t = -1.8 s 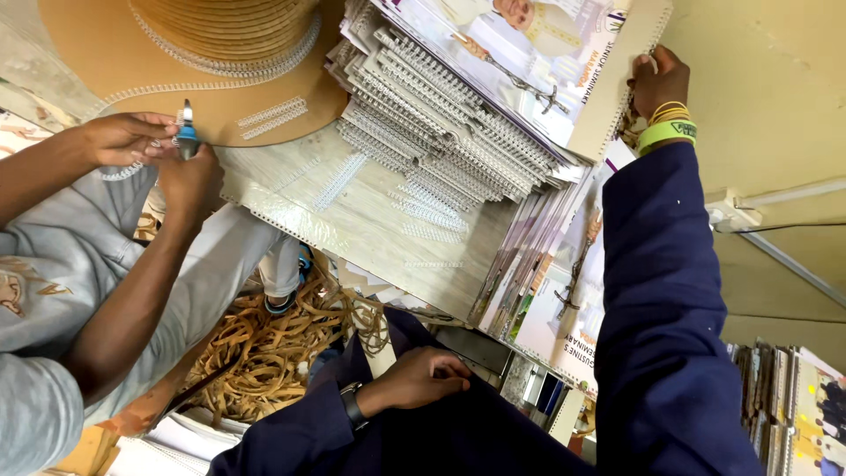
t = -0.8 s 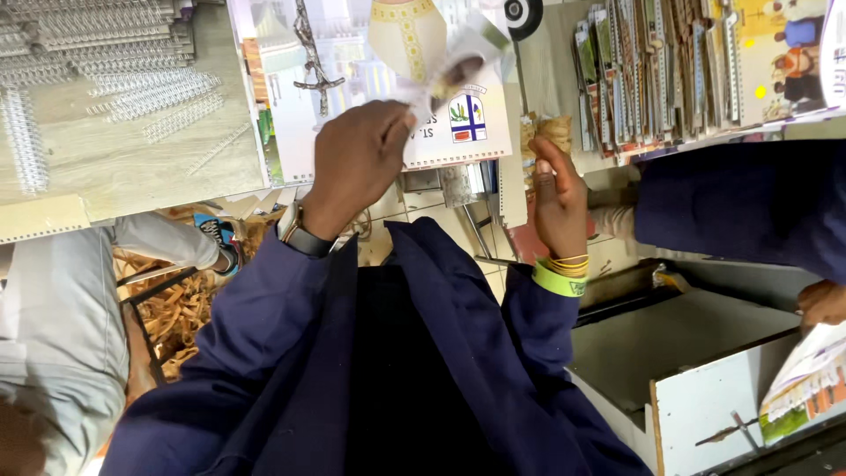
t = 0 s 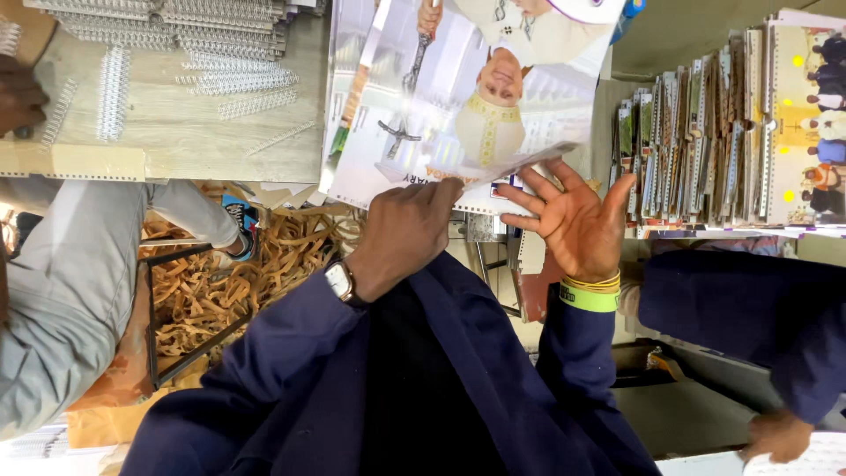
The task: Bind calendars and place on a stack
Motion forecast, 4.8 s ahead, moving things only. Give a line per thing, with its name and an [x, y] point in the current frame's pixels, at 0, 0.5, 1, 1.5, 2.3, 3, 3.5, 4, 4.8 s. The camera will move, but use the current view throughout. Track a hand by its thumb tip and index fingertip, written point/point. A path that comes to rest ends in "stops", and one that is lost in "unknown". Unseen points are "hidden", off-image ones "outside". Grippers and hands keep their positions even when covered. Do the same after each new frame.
white and purple calendar: [482, 82] [509, 104] outside outside [478, 80] [455, 132] [452, 142] [452, 135] [456, 110]
beige punched cardboard strip: hidden hidden hidden hidden hidden hidden hidden [620, 158] [452, 207]
left hand: [441, 202]/[448, 203] [447, 215]/[435, 169] outside outside [376, 170]/[371, 197] [354, 195]/[362, 216] [355, 197]/[368, 214] [348, 199]/[351, 214] [356, 192]/[372, 202]
right hand: [639, 182]/[547, 165] [584, 161]/[580, 126] [659, 84]/[672, 41] [635, 83]/[655, 57] [547, 114]/[557, 115] [518, 229]/[532, 230] [541, 236]/[557, 231] [594, 227]/[611, 197] [526, 230]/[506, 182]

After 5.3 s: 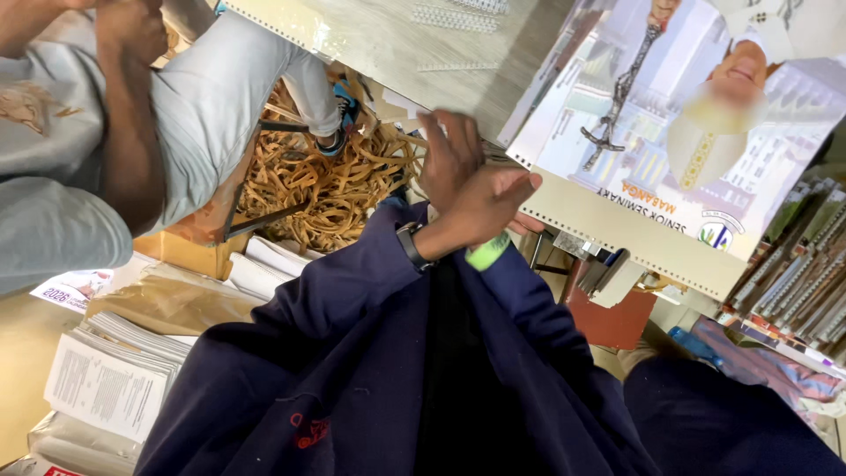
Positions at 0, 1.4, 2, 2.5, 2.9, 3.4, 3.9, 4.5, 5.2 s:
white and purple calendar: [694, 106] [682, 143] [664, 165] [656, 157] [662, 156] [697, 101] [637, 50] [637, 37] [651, 129]
beige punched cardboard strip: [632, 235] [639, 236] [624, 235] [611, 236] [621, 236] [630, 235] [578, 200] [578, 192] [583, 218]
white wire binding piece: hidden [566, 250] [562, 232] [542, 228] [553, 228] [580, 240] [538, 209] [539, 203] [524, 210]
left hand: [530, 180]/[542, 186] [539, 195]/[538, 210] [542, 219]/[538, 219] [537, 208]/[524, 224] [535, 210]/[521, 222] [553, 210]/[540, 228] [530, 198]/[482, 200] [521, 194]/[507, 219] [520, 211]/[506, 223]
right hand: [430, 170]/[417, 145] [554, 217]/[552, 226] [576, 243]/[573, 252] [576, 242]/[568, 255] [587, 235]/[571, 256] [441, 174]/[431, 157] [433, 81]/[441, 53] [445, 63]/[449, 51] [533, 300]/[511, 266]

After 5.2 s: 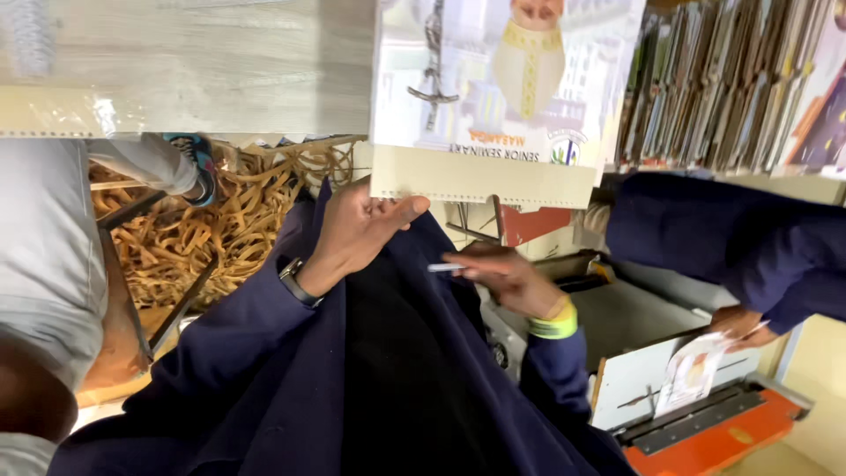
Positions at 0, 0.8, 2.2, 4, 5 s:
white and purple calendar: [500, 66] [506, 88] [491, 83] hidden outside
beige punched cardboard strip: [481, 178] [487, 170] [478, 168] hidden outside
white wire binding piece: [447, 267] [548, 204] [534, 195] hidden hidden
left hand: [423, 203]/[416, 215] [517, 204]/[507, 204] [449, 190]/[451, 200] unknown
right hand: [475, 268]/[442, 252] [519, 221]/[522, 222] [552, 183]/[540, 211] unknown

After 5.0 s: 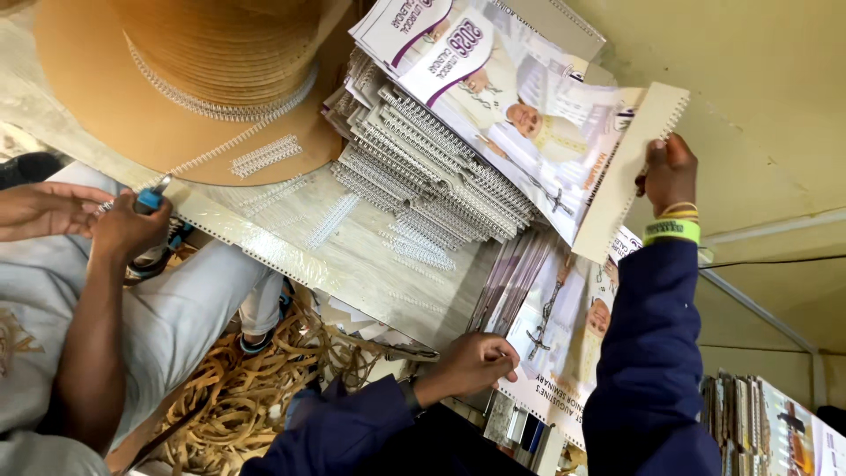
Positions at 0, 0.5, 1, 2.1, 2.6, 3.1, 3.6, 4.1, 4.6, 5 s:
white and purple calendar: [529, 126] [494, 71] hidden hidden hidden hidden hidden hidden hidden hidden
white and purple calendar: [566, 328] [566, 328] [597, 350] [567, 398] [570, 400] [574, 399] [583, 392] [578, 385] [580, 369] [559, 344]
beige punched cardboard strip: [631, 172] [588, 121] hidden hidden hidden hidden [557, 471] [552, 464] [557, 445] [557, 432]
white wire binding piece: [675, 119] [620, 77] hidden hidden hidden hidden hidden hidden hidden hidden
beige punched cardboard strip: hidden hidden hidden hidden hidden hidden [557, 471] [552, 464] [557, 445] [557, 432]
left hand: [515, 361]/[516, 365] [486, 338]/[489, 342] [575, 452]/[597, 428] [488, 422]/[472, 397] [461, 402]/[464, 409] [468, 409]/[468, 414] [489, 430]/[491, 434] [494, 437]/[494, 437] [504, 426]/[499, 423] [501, 405]/[502, 403]
right hand: [655, 140]/[650, 154] [620, 82]/[613, 91] unknown

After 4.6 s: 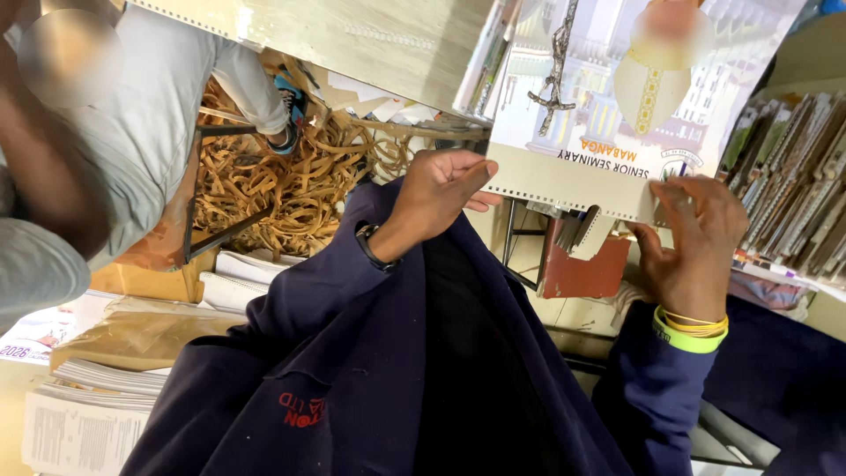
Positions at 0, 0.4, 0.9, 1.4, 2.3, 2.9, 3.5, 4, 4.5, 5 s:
white and purple calendar: [634, 73] [599, 31] [625, 51] [630, 84] [619, 104] [642, 72] [629, 45] [629, 45] [638, 95] [624, 86]
beige punched cardboard strip: [582, 186] [579, 167] [586, 172] [608, 175] [588, 179] [596, 173] [588, 161] [588, 161] [590, 165] [577, 166]
white wire binding piece: hidden hidden hidden [503, 170] [520, 181] [537, 178] [526, 165] [526, 165] [532, 170] [507, 165]
white wire binding piece: hidden hidden hidden hidden hidden hidden hidden [537, 246] [623, 207] [618, 209]
beige punched cardboard strip: [582, 186] [579, 167] [586, 172] [608, 175] [588, 179] [596, 173] [588, 161] [588, 161] [590, 165] [577, 166]
left hand: [497, 166]/[499, 167] [495, 140]/[504, 141] [491, 143]/[499, 148] [492, 140]/[496, 148] [498, 165]/[497, 163] [506, 147]/[491, 175] [455, 170]/[398, 185] [544, 248]/[537, 249] [581, 216]/[597, 203] [590, 202]/[581, 204]
right hand: [622, 222]/[651, 186] [386, 155]/[377, 142] [436, 204]/[428, 207] [511, 174]/[506, 168] [543, 186]/[540, 198] [511, 192]/[509, 199] [369, 15]/outside [534, 254]/[528, 242] [635, 201]/[625, 195] [589, 231]/[597, 258]

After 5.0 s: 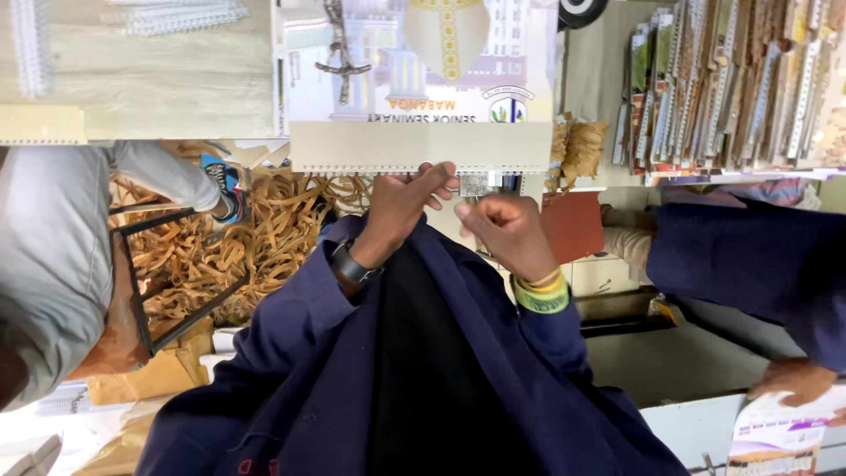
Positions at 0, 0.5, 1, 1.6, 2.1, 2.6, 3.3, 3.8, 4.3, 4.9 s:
white and purple calendar: [423, 56] [424, 76] [427, 54] [428, 17] outside outside outside hidden hidden hidden
white and purple calendar: hidden hidden hidden outside outside outside outside outside [435, 14] [461, 9]
beige punched cardboard strip: [420, 147] [421, 155] [430, 162] [439, 205] [600, 71] outside outside hidden hidden hidden
white wire binding piece: [350, 169] [355, 175] [366, 186] [387, 230] [405, 251] hidden hidden hidden hidden hidden
white wire binding piece: [486, 173] [482, 178] [489, 188] [507, 228] [778, 80] hidden hidden hidden hidden hidden
beige punched cardboard strip: [420, 147] [421, 155] [430, 162] [439, 205] [600, 71] outside outside hidden hidden hidden
left hand: [454, 176]/[453, 181] [449, 172]/[449, 185] [348, 164]/[359, 195] [359, 203]/[366, 217] [405, 270]/[413, 275] [328, 229]/[337, 234] [268, 190]/[280, 195] [462, 154]/[470, 101] [461, 123]/[462, 103] [456, 78]/[451, 89]
right hand: [460, 205]/[479, 230] [513, 176]/[511, 179] [535, 173]/[517, 189] [521, 214]/[503, 219] [637, 154]/[713, 103] unknown

